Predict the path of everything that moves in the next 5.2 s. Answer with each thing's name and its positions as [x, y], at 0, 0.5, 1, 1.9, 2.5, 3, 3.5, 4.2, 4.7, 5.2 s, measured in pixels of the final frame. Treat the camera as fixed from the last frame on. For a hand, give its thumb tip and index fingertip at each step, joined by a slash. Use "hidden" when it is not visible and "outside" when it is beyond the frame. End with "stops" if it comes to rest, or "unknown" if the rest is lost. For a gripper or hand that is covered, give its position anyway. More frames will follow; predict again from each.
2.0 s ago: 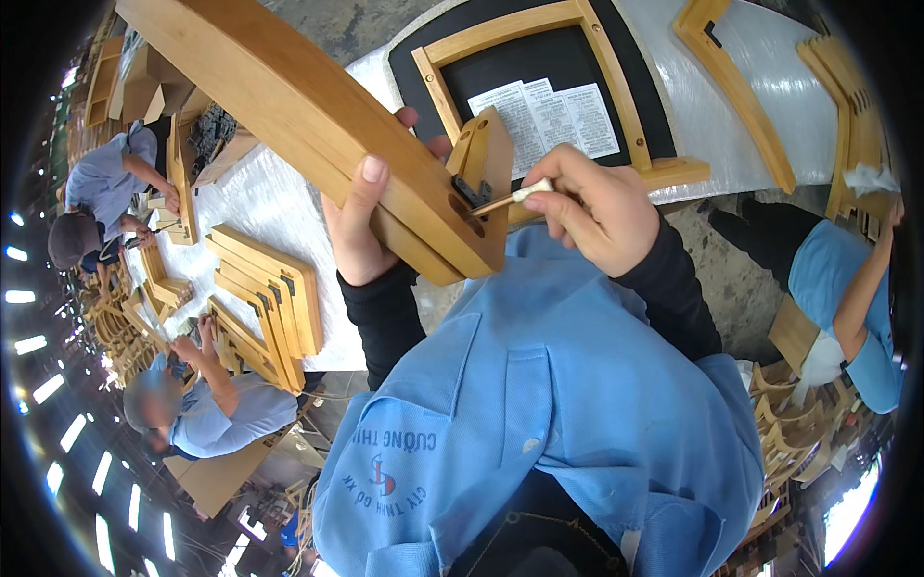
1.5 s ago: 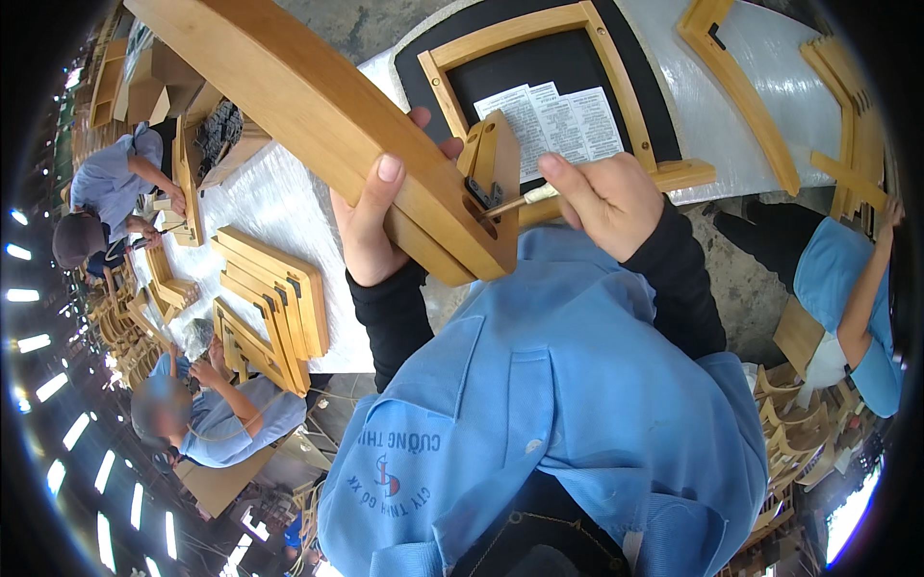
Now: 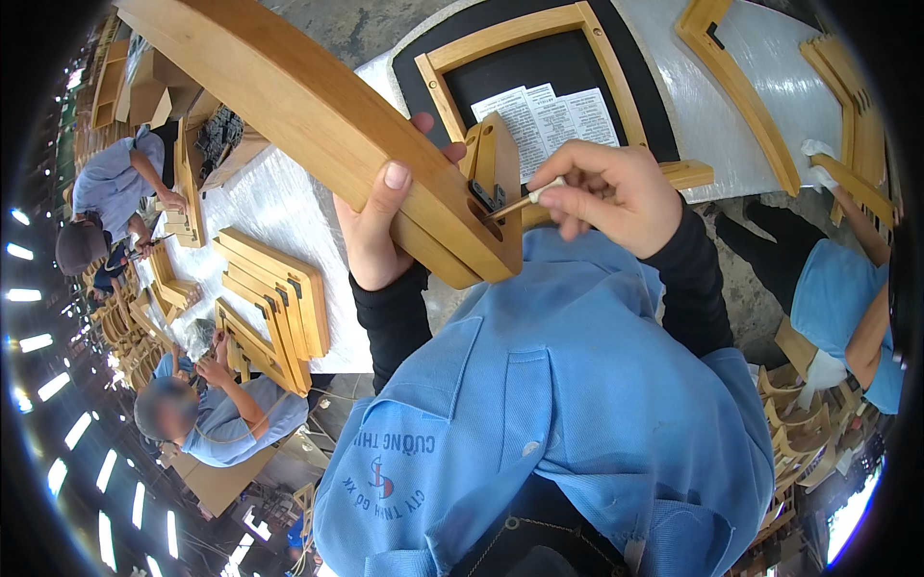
angled wooden chair leg: [346, 123] [349, 119] [356, 108] [365, 211] [365, 221] [389, 233] [387, 240] [377, 232] stops
angled wooden chair leg: [325, 162] [327, 158] [350, 144] [329, 184] [326, 199] [352, 214] [347, 222] [340, 210] stops
small white-handled screwdriver: [528, 199] [532, 194] [577, 132] [552, 82] [529, 78] [545, 79] [543, 97] [543, 103] [552, 102] [538, 99]
left hand: [398, 165]/[392, 122] [403, 162]/[394, 119] [393, 106]/[391, 91] [447, 118]/[418, 84] [450, 120]/[419, 88] [473, 137]/[453, 107] [459, 152]/[442, 125] [456, 153]/[438, 125] [463, 151]/[446, 124] [449, 153]/[432, 126]
right hand: [555, 203]/[544, 192] [569, 191]/[557, 181] [624, 147]/[613, 121] [585, 108]/[590, 91] [555, 98]/[564, 94] [604, 90]/[598, 89] [605, 97]/[590, 155] [580, 124]/[582, 119] [603, 128]/[606, 135] [567, 156]/[582, 115]

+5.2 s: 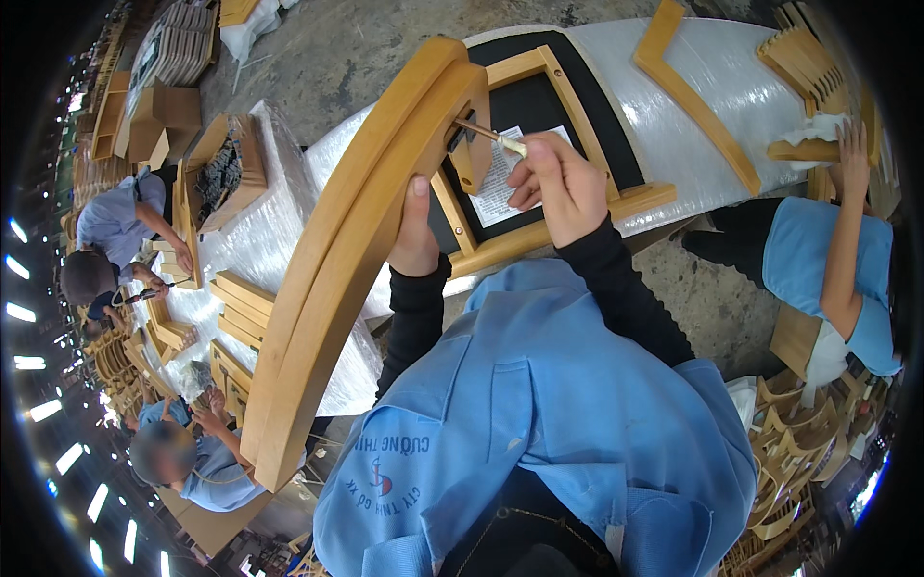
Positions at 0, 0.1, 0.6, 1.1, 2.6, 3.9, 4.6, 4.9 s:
angled wooden chair leg: [354, 252] [354, 252] [350, 248] [349, 243] [383, 71] [767, 212] [748, 223] [748, 220]
angled wooden chair leg: [323, 234] [324, 233] [325, 225] [324, 221] [366, 97] [310, 286] [335, 335] [378, 353]
small white-handled screwdriver: [494, 136] [495, 137] [495, 146] [497, 139] hidden [566, 190] stops
left hand: [412, 181]/[398, 160] [412, 182]/[397, 161] [406, 186]/[395, 164] [409, 178]/[395, 161] [332, 126]/[423, 55] [366, 295]/[350, 269] [387, 281]/[363, 279] [418, 288]/[395, 280]
right hand: [508, 175]/[519, 140] [510, 171]/[519, 132] [520, 163]/[516, 144] [524, 160]/[521, 142] [488, 155]/[472, 56] [694, 165]/[711, 150] [678, 194]/[696, 172] [684, 194]/[698, 173]

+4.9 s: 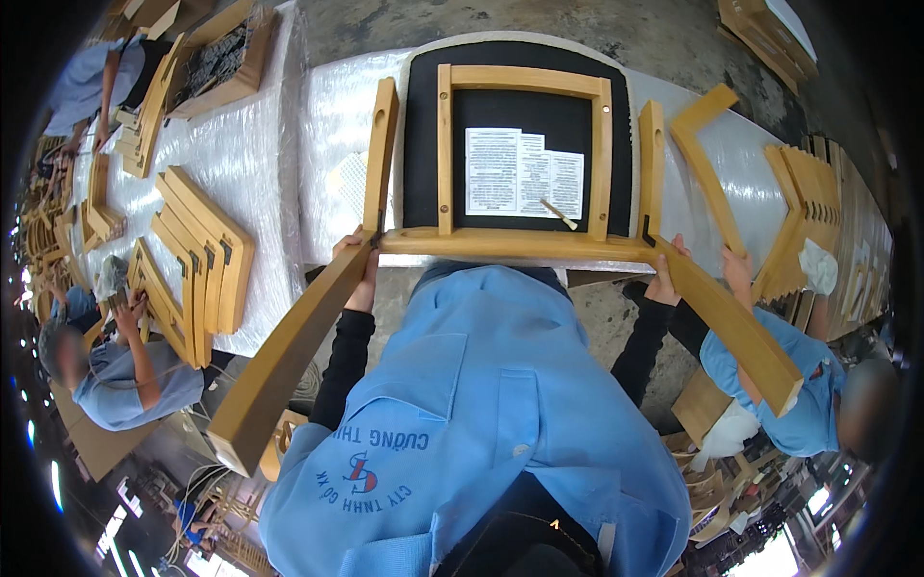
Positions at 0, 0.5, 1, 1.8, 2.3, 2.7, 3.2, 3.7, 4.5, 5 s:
angled wooden chair leg: [707, 300] [710, 296] [711, 292] [714, 294] [711, 294] [717, 302] [789, 274] outside [360, 136] [470, 170]
angled wooden chair leg: [318, 310] [319, 292] [328, 306] [333, 299] [328, 297] [328, 303] [219, 313] [297, 153] [346, 153] [464, 180]
left hand: [377, 254]/[358, 239] [371, 253]/[359, 228] [383, 268]/[368, 236] [404, 257]/[369, 226] [402, 259]/[368, 228] [378, 242]/[359, 238] [238, 266]/[227, 273] [320, 160]/[289, 121] [406, 164]/[385, 160] [496, 188]/[498, 176]
right hand: [660, 255]/[680, 243] [663, 254]/[682, 237] [666, 251]/[685, 235] [655, 254]/[668, 236] [655, 254]/[668, 236] [664, 245]/[674, 246] [752, 241]/[777, 271] [643, 82]/[639, 25] [530, 211]/[513, 173] [645, 134]/[636, 127]

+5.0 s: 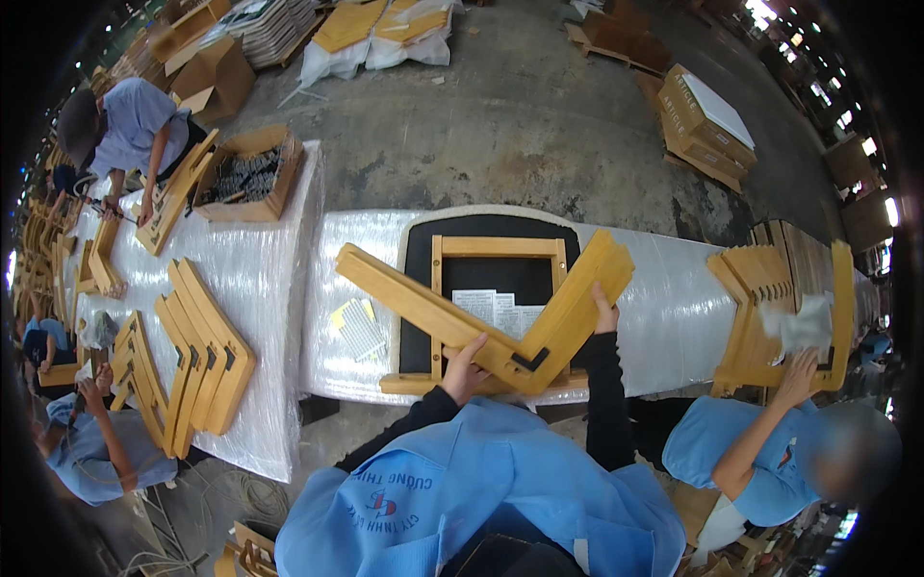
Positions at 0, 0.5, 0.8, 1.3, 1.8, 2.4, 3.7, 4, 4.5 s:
angled wooden chair leg: [459, 325] [481, 323] [436, 299] stops
angled wooden chair leg: [453, 333] [471, 328] [431, 312] stops
yellow and white sticker sheets: [357, 327] [357, 327] [360, 327] [397, 332] [470, 324] [472, 331] [484, 334] [493, 329] [488, 327]
left hand: [480, 339]/[482, 330] [358, 329]/[358, 336] [373, 335]/[351, 343] [380, 347]/[383, 333] [456, 344]/[460, 333] [464, 365]/[452, 317] [470, 369]/[470, 304] [476, 363]/[479, 298] [484, 357]/[466, 287]
right hand: [597, 285]/[590, 280] [601, 271]/[599, 279] [611, 283]/[620, 282] [457, 346]/[454, 331] [491, 328]/[508, 316] [478, 355]/[479, 352] [491, 359]/[494, 359] [498, 353]/[501, 351] [488, 375]/[486, 371]

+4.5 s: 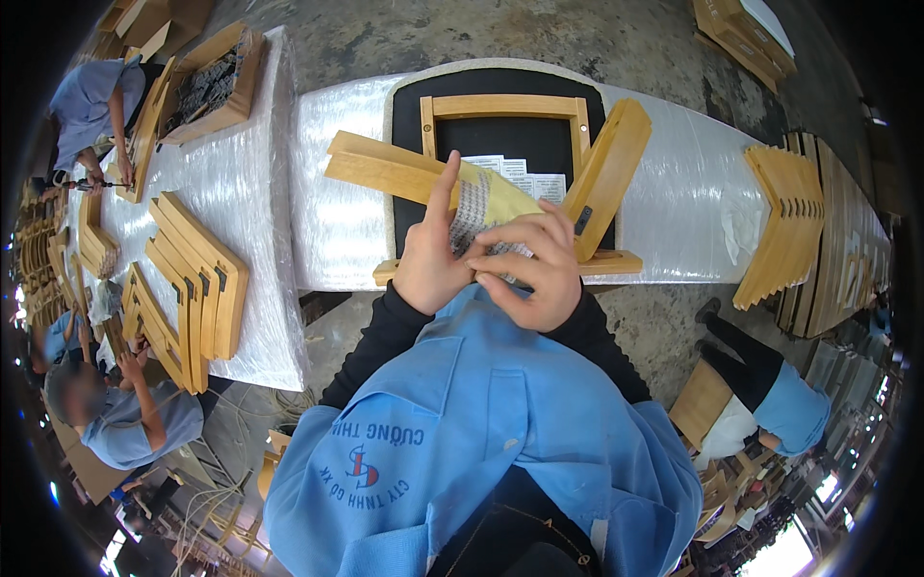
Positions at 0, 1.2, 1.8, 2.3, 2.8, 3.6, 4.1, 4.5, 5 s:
angled wooden chair leg: [426, 170] [426, 170] [426, 170] [464, 122] [689, 153] [585, 158] stops
angled wooden chair leg: [419, 185] [419, 185] [419, 185] [458, 134] [678, 142] [571, 150] stops
yellow and white sticker sheets: [488, 205] [502, 210] [466, 171] [203, 204] [256, 156] [452, 165] [487, 198] [476, 216] [471, 237]
left hand: [485, 241]/[456, 154] [482, 222]/[471, 152] [448, 193]/[413, 137] [217, 235]/[172, 260] [254, 200]/[216, 209] [444, 198]/[433, 175] [469, 207]/[464, 194] [471, 219]/[470, 202] [476, 228]/[474, 214]
right hand: [489, 268]/[486, 264] [641, 116]/[642, 113] [624, 119]/[635, 114] [501, 178]/[508, 124] [676, 174]/[664, 100] [565, 197]/[566, 191] [512, 209]/[501, 189] [522, 195]/[527, 176] [491, 211]/[492, 202]

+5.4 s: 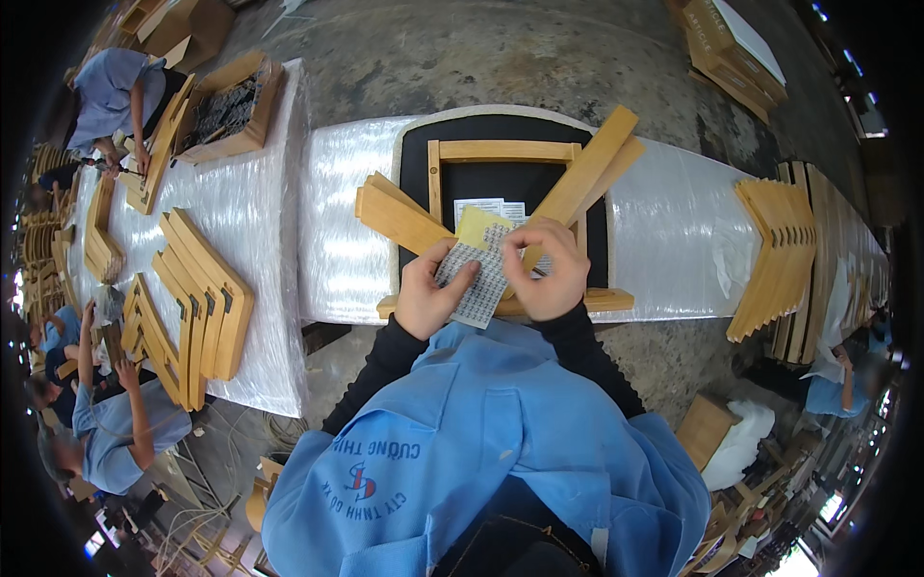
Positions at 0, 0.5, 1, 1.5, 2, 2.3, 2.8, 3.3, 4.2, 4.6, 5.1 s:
angled wooden chair leg: [580, 202] [580, 202] [580, 202] [580, 202] [532, 243] [564, 236] [656, 185] [643, 213] [646, 241] stops
angled wooden chair leg: [567, 195] [567, 195] [567, 195] [567, 195] [519, 238] [555, 230] [648, 182] [635, 210] [638, 240] stops
yellow and white sticker sheets: [475, 265] [445, 252] [350, 308] [329, 301] [319, 280] [311, 250] [351, 221] [359, 233] stops
left hand: [476, 266]/[472, 253] [449, 256]/[441, 240] [351, 303]/[346, 295] [332, 299]/[328, 293] [319, 282]/[314, 276] [305, 253]/[299, 246] [349, 230]/[314, 220] [355, 242]/[350, 242] [255, 304]/[231, 306] [265, 303]/[235, 299] [284, 310]/[257, 303]
right hand: [501, 254]/[504, 250] [444, 293]/[443, 281] [365, 197]/[364, 194] [364, 198]/[352, 186] [553, 241]/[527, 226] [563, 242]/[547, 225] [642, 223]/[659, 212] [632, 231]/[658, 225] [543, 265]/[555, 251] [547, 269]/[557, 260] [536, 273]/[548, 266]

